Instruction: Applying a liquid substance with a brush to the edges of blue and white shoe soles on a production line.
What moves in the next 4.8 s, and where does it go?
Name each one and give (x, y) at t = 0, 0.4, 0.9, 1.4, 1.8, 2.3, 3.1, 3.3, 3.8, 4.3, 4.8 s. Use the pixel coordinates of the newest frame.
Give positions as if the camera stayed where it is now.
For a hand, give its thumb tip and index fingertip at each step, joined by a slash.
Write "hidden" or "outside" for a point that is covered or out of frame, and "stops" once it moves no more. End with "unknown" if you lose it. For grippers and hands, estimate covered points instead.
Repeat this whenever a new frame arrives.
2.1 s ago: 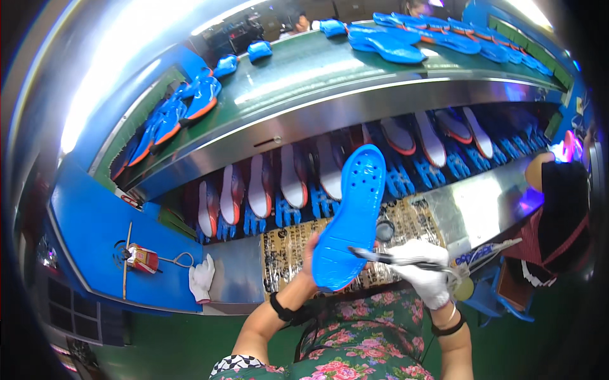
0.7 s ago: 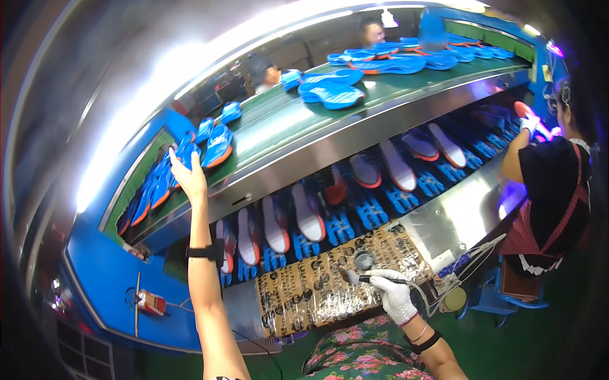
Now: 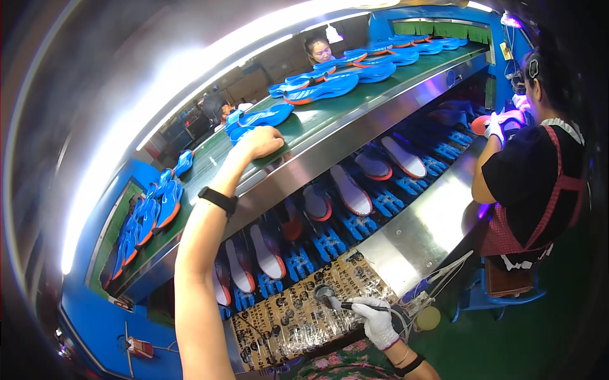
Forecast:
blue shoe sole with orange rim: (261, 119) (267, 117) (287, 129) (299, 126) (273, 154) (287, 326) (291, 327) (293, 330) (293, 328) stops
black-handled glue brush with feed tube: (354, 306) (364, 301) (367, 302) (350, 313) (351, 310) (326, 297) (282, 315) (279, 316) (280, 327) (283, 337) (288, 346)
left hand: (280, 142)/(281, 140) (294, 129)/(296, 122) (271, 108)/(273, 108) (293, 128)/(278, 103) (263, 162)/(241, 145) (286, 326)/(297, 320) (260, 323)/(287, 307) (264, 328)/(292, 312) (265, 326)/(296, 311) (264, 330)/(296, 314) (266, 329)/(299, 319)
right hand: (356, 306)/(354, 300) (363, 301)/(362, 296) (368, 303)/(365, 297) (350, 313)/(347, 306) (349, 310)/(347, 304) (331, 298)/(327, 288) (280, 320)/(278, 313) (282, 326)/(271, 313) (280, 337)/(270, 329) (288, 345)/(279, 338) (291, 353)/(284, 348)

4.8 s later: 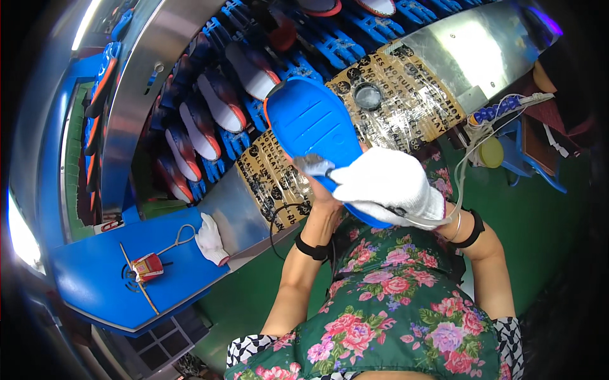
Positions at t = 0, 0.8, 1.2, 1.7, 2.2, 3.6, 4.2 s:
blue shoe sole with orange rim: (325, 150) (308, 142) (303, 137) (299, 126) (324, 120) (322, 204) (329, 164)
black-handled glue brush with feed tube: (350, 184) (373, 180) (369, 202) (380, 179) (365, 197) (364, 172) (373, 155)
left hand: (291, 163)/(333, 140) (265, 156)/(339, 138) (260, 151)/(327, 132) (249, 130)/(319, 108) (264, 97)/(345, 91) (284, 194)/(312, 177) (289, 183)/(357, 159)
right hand: (354, 197)/(346, 190) (371, 190)/(372, 184) (370, 208)/(369, 201) (377, 192)/(375, 182) (368, 208)/(362, 201) (370, 173)/(363, 162) (375, 162)/(370, 146)

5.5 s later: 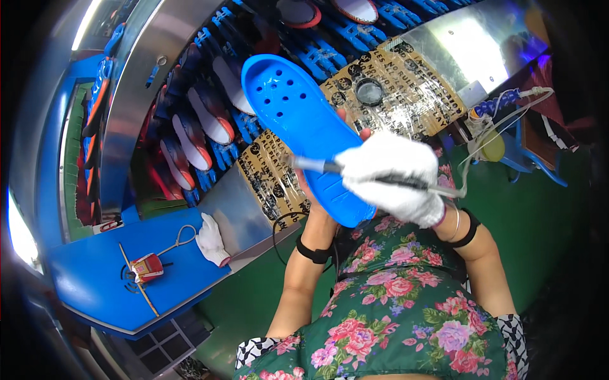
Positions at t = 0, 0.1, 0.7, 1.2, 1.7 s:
blue shoe sole with orange rim: (308, 138) (306, 137) (295, 135) (297, 128) (311, 126)
black-handled glue brush with feed tube: (357, 172) (359, 154) (356, 185) (351, 221) (350, 209)
left hand: (287, 154)/(332, 116) (285, 154)/(329, 114) (264, 148)/(322, 106) (261, 142)/(328, 105) (265, 137)/(342, 112)
right hand: (357, 179)/(352, 168) (358, 177)/(352, 166) (357, 207)/(345, 199) (352, 227)/(347, 222) (362, 221)/(350, 216)

